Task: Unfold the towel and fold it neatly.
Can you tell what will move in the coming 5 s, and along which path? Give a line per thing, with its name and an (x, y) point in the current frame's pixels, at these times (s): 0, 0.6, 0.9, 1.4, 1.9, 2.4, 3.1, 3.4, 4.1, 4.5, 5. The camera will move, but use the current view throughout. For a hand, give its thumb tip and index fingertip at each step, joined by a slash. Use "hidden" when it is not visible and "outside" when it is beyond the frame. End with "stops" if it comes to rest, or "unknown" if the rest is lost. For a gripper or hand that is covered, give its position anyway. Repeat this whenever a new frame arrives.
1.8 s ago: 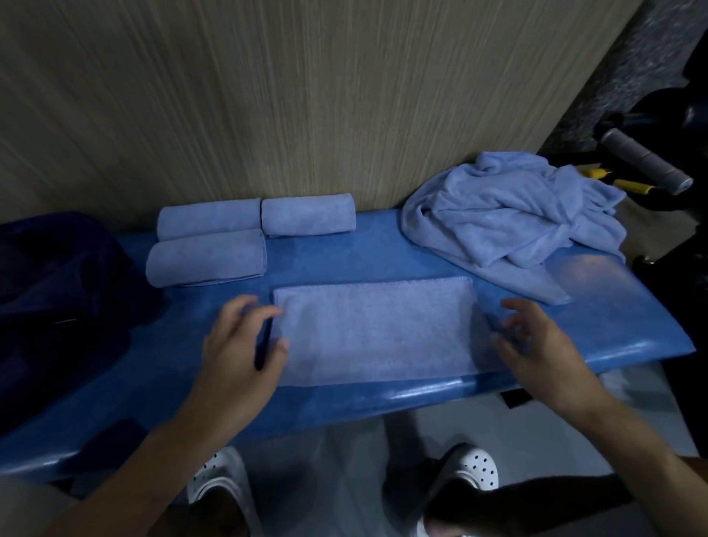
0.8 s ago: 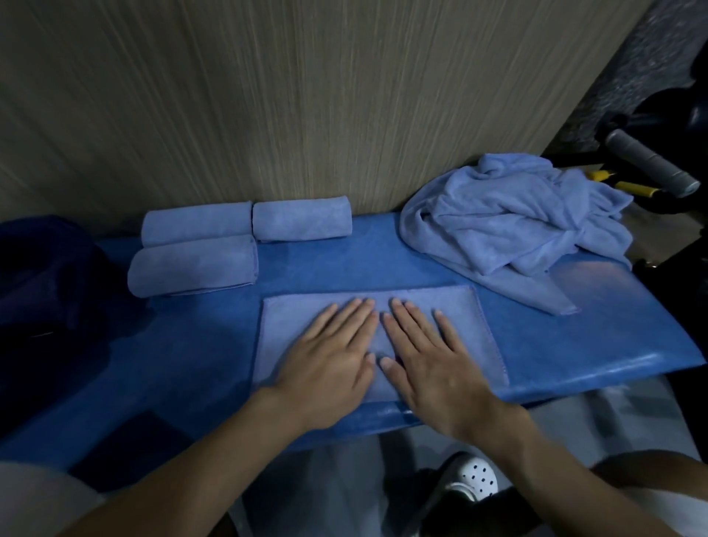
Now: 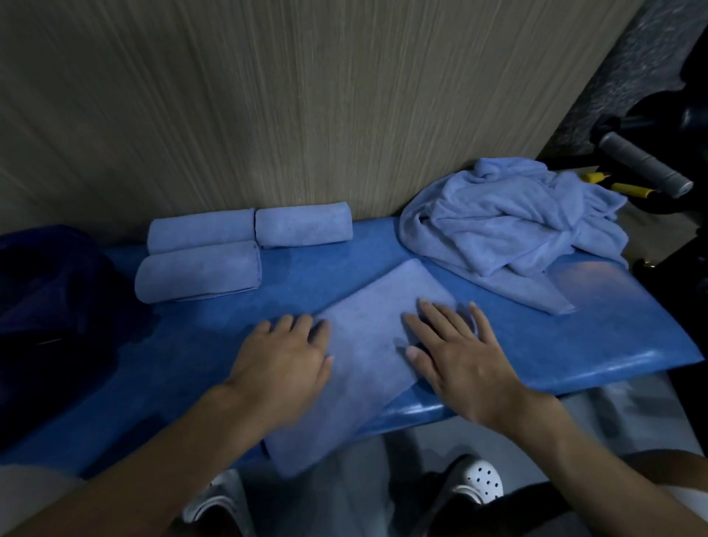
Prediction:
light blue microfiber towel: (363, 360) (351, 369) (350, 362) (353, 359) (356, 354) (353, 352) (356, 372) (355, 375) (354, 373) (354, 372) (358, 355)
left hand: (329, 351)/(320, 327) (325, 380)/(327, 341) (300, 297)/(292, 282) (323, 294)/(306, 290) (317, 281)/(317, 280) (315, 279)/(315, 260) (297, 322)/(319, 317) (301, 324)/(320, 324) (325, 326)/(320, 309) (332, 328)/(322, 275) (319, 310)/(318, 259)
right hand: (413, 348)/(414, 324) (366, 319)/(362, 292) (378, 290)/(388, 266) (381, 296)/(399, 294) (393, 281)/(393, 276) (394, 292)/(398, 284) (408, 326)/(405, 321) (411, 328)/(403, 322) (391, 336)/(391, 288) (388, 334)/(392, 290) (387, 313)/(393, 291)

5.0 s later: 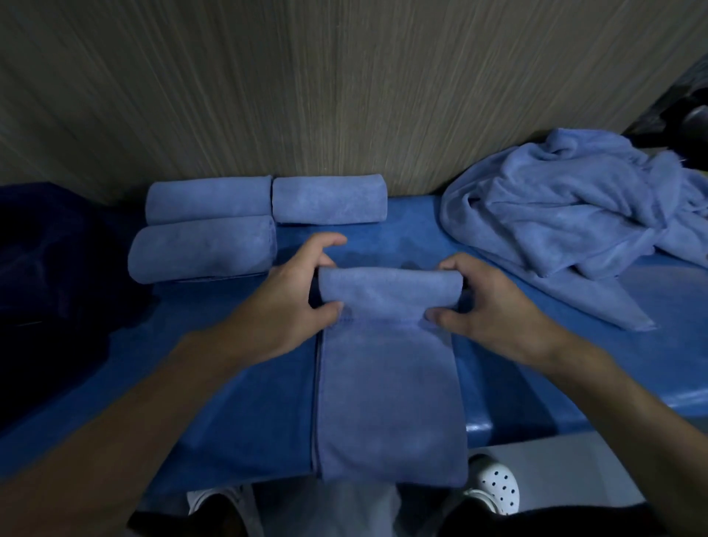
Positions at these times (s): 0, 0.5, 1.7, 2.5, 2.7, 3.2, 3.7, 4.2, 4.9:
light blue microfiber towel: (391, 368) (393, 371) (394, 325) (359, 297) (342, 265) (323, 242) (337, 245) stops
light blue microfiber towel: (577, 197) (577, 197) (577, 197) (577, 197) (577, 197) (577, 197) (577, 197) (576, 202) (673, 152)
left hand: (345, 306)/(347, 245) (365, 316)/(357, 316) (374, 358)/(370, 315) (247, 258)/(238, 229) (242, 264)/(235, 246) (258, 268)/(255, 235) (347, 264)/(339, 246) (481, 342)/(467, 277) (627, 216)/(641, 238)
right hand: (425, 316)/(435, 290) (434, 367)/(442, 315) (434, 342)/(435, 314) (380, 316)/(397, 280) (364, 286)/(386, 249) (346, 257)/(373, 213) (450, 230)/(463, 221) (597, 192)/(595, 190) outside

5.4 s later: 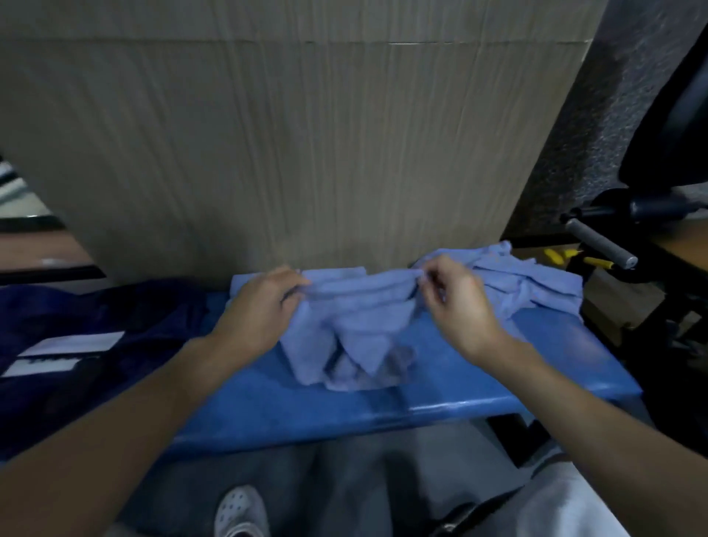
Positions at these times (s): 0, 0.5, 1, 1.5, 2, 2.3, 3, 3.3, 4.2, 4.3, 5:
light blue microfiber towel: (352, 323) (340, 392) (327, 393) (324, 362) (341, 392) (339, 393) (321, 356) (317, 342) (326, 300) (323, 309) (334, 295)
left hand: (296, 294)/(306, 293) (277, 411)/(268, 413) (248, 386)/(254, 380) (249, 321)/(253, 303) (302, 374)/(288, 398) (312, 356)/(302, 373) (232, 288)/(246, 285) (223, 271)/(243, 270) (198, 251)/(220, 247) (205, 242)/(217, 251) (215, 234)/(226, 217)
right hand: (425, 277)/(423, 282) (374, 383)/(384, 374) (362, 386)/(371, 388) (405, 320)/(414, 319) (403, 393)/(400, 381) (388, 367)/(376, 374) (412, 328)/(419, 328) (426, 299)/(413, 296) (455, 220)/(445, 214) (447, 212)/(441, 213) (456, 247)/(449, 218)

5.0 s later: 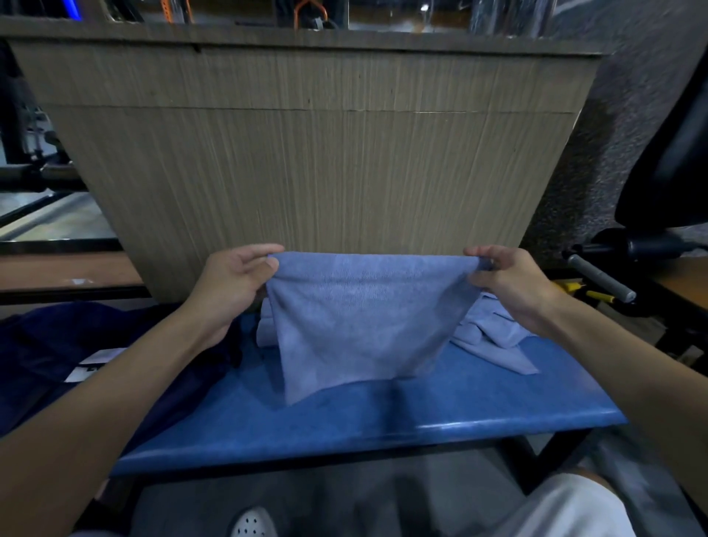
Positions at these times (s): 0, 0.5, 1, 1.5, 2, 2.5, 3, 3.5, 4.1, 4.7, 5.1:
light blue microfiber towel: (363, 317) (373, 324) (385, 320) (380, 338) (388, 355) (381, 389) (375, 386) (377, 385) (374, 389) (377, 371) (378, 348)
left hand: (276, 261)/(285, 248) (278, 262)/(277, 255) (284, 270)/(283, 273) (286, 268)/(288, 272) (290, 351)/(290, 352) (298, 374)/(299, 377) (305, 350)/(308, 351) (312, 367)/(312, 382) (314, 374)/(299, 371) (313, 355)/(318, 343) (317, 316)/(316, 310)
right hand: (471, 277)/(465, 253) (481, 260)/(474, 263) (498, 260)/(495, 270) (493, 266)/(489, 275) (489, 342)/(491, 355) (469, 368)/(467, 373) (440, 346)/(439, 351) (443, 356)/(446, 375) (428, 360)/(443, 364) (436, 341)/(438, 340) (461, 320)/(461, 323)

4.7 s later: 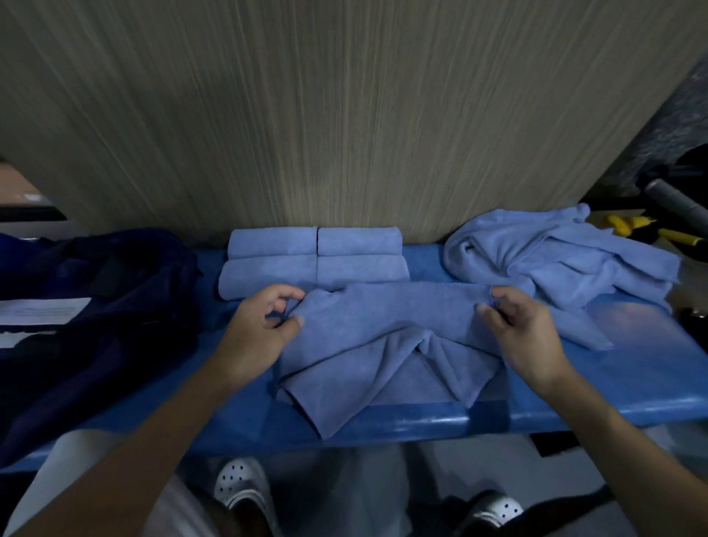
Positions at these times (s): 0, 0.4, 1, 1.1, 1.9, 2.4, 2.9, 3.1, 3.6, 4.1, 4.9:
light blue microfiber towel: (389, 345) (398, 326) (410, 314) (406, 307) (389, 313) (381, 309) (398, 296) (403, 308) (475, 282) (468, 280) (487, 292)
left hand: (297, 319)/(304, 303) (296, 271)/(294, 263) (241, 191)/(261, 177) (246, 171)/(249, 165) (235, 10)/(241, 18) outside/(242, 3) (231, 3)/outside (224, 6)/outside outside (191, 10)/outside (188, 41)/(196, 14)
right hand: (479, 304)/(484, 304) (535, 282)/(540, 290) (637, 246)/(640, 250) (635, 255)/(645, 249) (656, 287)/(603, 275) (633, 288)/(617, 293) (649, 287)/(656, 303) (657, 299)/(689, 316) outside outside outside

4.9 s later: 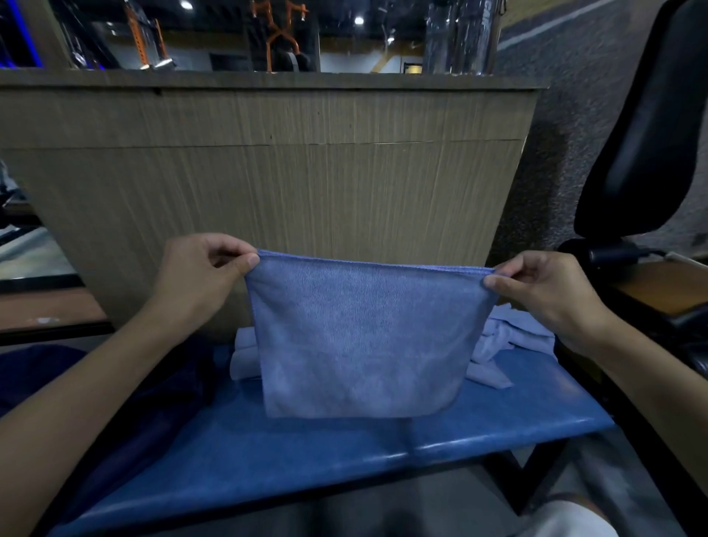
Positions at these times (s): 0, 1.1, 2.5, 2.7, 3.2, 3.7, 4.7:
light blue microfiber towel: (365, 334) (369, 372) (360, 414) (359, 410) stops
left hand: (254, 258)/(263, 259) (256, 310)/(266, 311) (285, 388)/(288, 386) (290, 375)/(293, 377) (294, 376)/(292, 381) (292, 371)/(290, 375) (328, 413)/(321, 384)
right hand: (484, 279)/(496, 283) (466, 296)/(473, 307) (431, 383)/(429, 388) (427, 374)/(424, 379) (422, 378)/(424, 380) (425, 373)/(425, 379) (400, 403)/(407, 393)

